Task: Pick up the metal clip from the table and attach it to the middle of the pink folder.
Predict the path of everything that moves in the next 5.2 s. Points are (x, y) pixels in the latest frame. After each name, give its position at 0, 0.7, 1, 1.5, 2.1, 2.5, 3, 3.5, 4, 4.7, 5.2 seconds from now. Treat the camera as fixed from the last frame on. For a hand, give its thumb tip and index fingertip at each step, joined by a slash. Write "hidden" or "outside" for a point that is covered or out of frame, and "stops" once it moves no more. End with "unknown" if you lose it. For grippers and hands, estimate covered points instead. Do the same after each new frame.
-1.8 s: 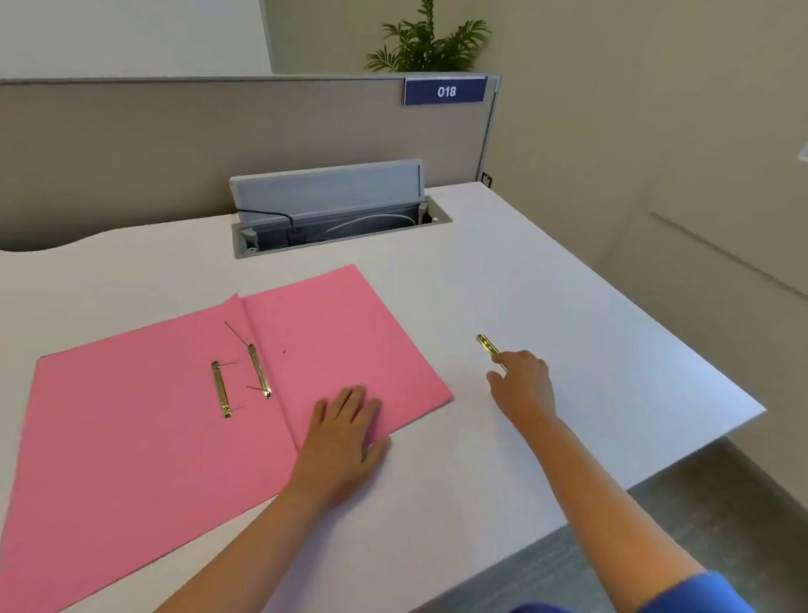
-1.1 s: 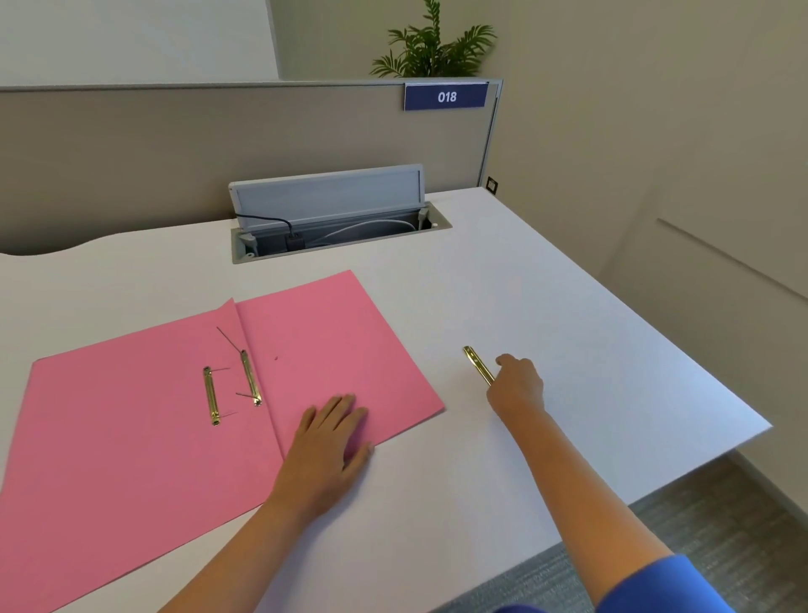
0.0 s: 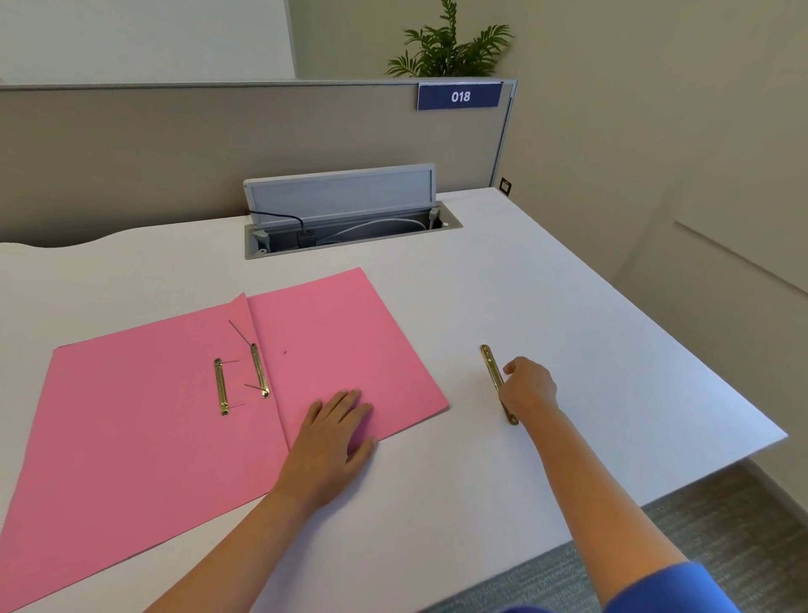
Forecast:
gold metal clip bar: (499, 383) (463, 383) (462, 382) (463, 378) (330, 362) (253, 375) (252, 343) (242, 334) (241, 343) (230, 352) (225, 354)
left hand: (373, 434)/(369, 397) (373, 434)/(367, 397) (372, 433)/(368, 397) (371, 433)/(367, 397) (313, 365)/(308, 355) (252, 376)/(249, 373) (219, 343)/(220, 346) (235, 336)/(238, 328) (241, 336)/(239, 334) (226, 378)/(226, 357) (217, 379)/(218, 371)
right hand: (516, 390)/(506, 375) (495, 393)/(489, 384) (495, 410)/(493, 406) (488, 402)/(484, 400) (348, 397)/(342, 394) (269, 386)/(262, 394) (253, 354)/(250, 357) (246, 340)/(241, 345) (247, 350)/(239, 352) (237, 358)/(233, 351) (272, 384)/(258, 383)

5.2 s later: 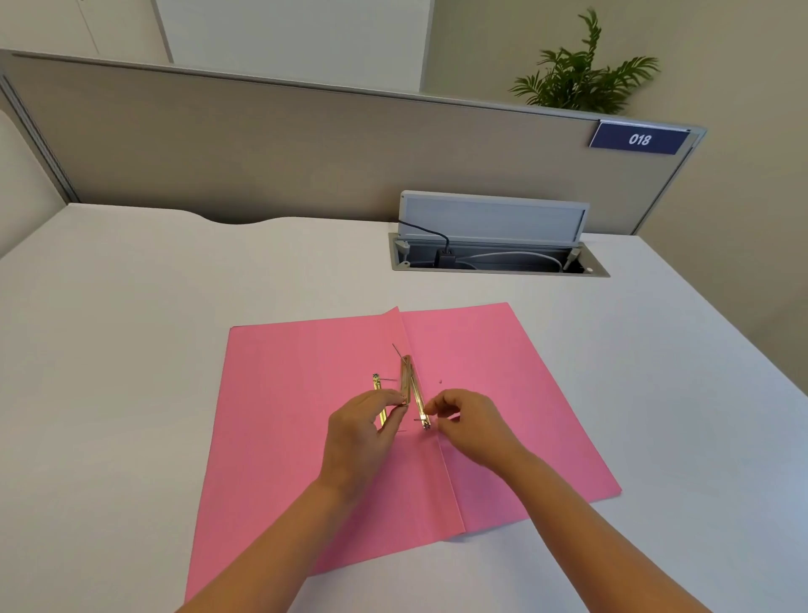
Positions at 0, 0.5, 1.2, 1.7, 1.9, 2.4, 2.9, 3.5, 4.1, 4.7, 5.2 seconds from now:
gold metal clip bar: (407, 382) (407, 383) (411, 382) (416, 389) (420, 396) (423, 401) stops
left hand: (401, 407)/(403, 399) (402, 415)/(406, 404) (402, 417)/(407, 404) (415, 430)/(419, 420) (424, 439)/(429, 430) (416, 435)/(425, 427) (424, 415)/(428, 390) (419, 415)/(419, 387) (425, 418)/(426, 388) stops
right hand: (438, 419)/(423, 414) (419, 420)/(413, 419) (417, 414)/(413, 415) (417, 417)/(417, 414) (437, 414)/(428, 410) (441, 425)/(432, 414) (441, 425)/(431, 416) (412, 366)/(411, 359) (415, 361)/(420, 364) (407, 361)/(408, 360) (432, 369)/(429, 370)

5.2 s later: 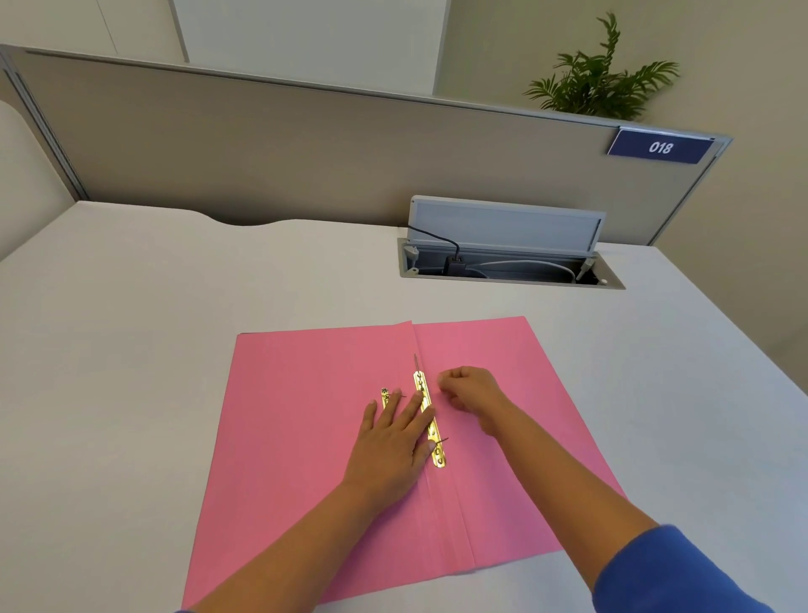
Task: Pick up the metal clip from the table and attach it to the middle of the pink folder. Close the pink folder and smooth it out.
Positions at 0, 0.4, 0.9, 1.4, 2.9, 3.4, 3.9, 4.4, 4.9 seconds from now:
pink folder: (408, 446) (408, 446) (408, 446) (408, 446) (416, 442) (414, 436) (509, 454) (516, 440) (507, 433)
left hand: (430, 436)/(431, 402) (431, 434)/(431, 401) (430, 436)/(431, 402) (430, 435)/(431, 401) (249, 428)/(211, 419) (241, 391)/(226, 391) (416, 352)/(459, 381) (431, 433)/(406, 415) (435, 467)/(444, 467)
right hand: (439, 383)/(436, 384) (434, 431)/(441, 450) (452, 455)/(438, 448) (452, 463)/(441, 453) (447, 502)/(444, 464) (446, 497)/(446, 460) (594, 416)/(540, 423) (634, 463)/(615, 479) (607, 485)/(599, 495)

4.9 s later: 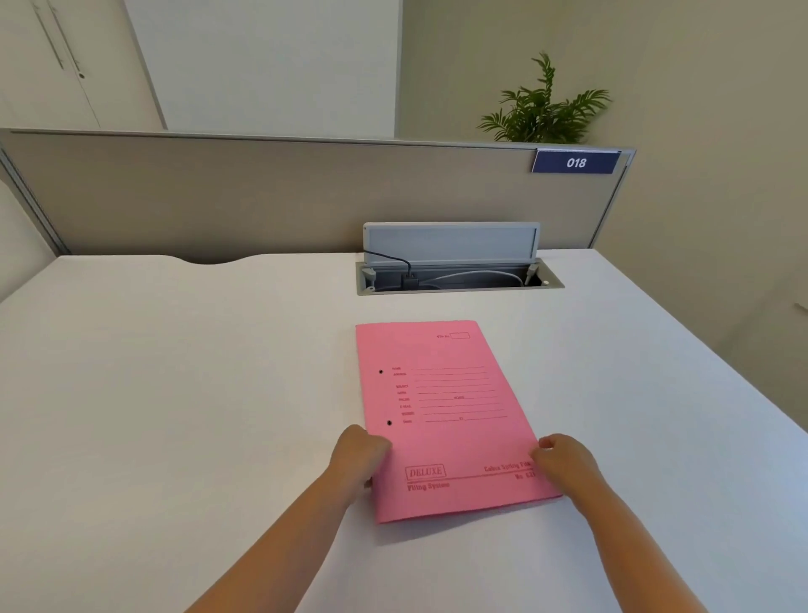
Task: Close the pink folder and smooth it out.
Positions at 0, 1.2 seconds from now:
pink folder: (444, 415) (364, 367)
left hand: (380, 451)/(387, 449) (294, 411)/(306, 400)
right hand: (539, 453)/(535, 464) (440, 396)/(441, 404)

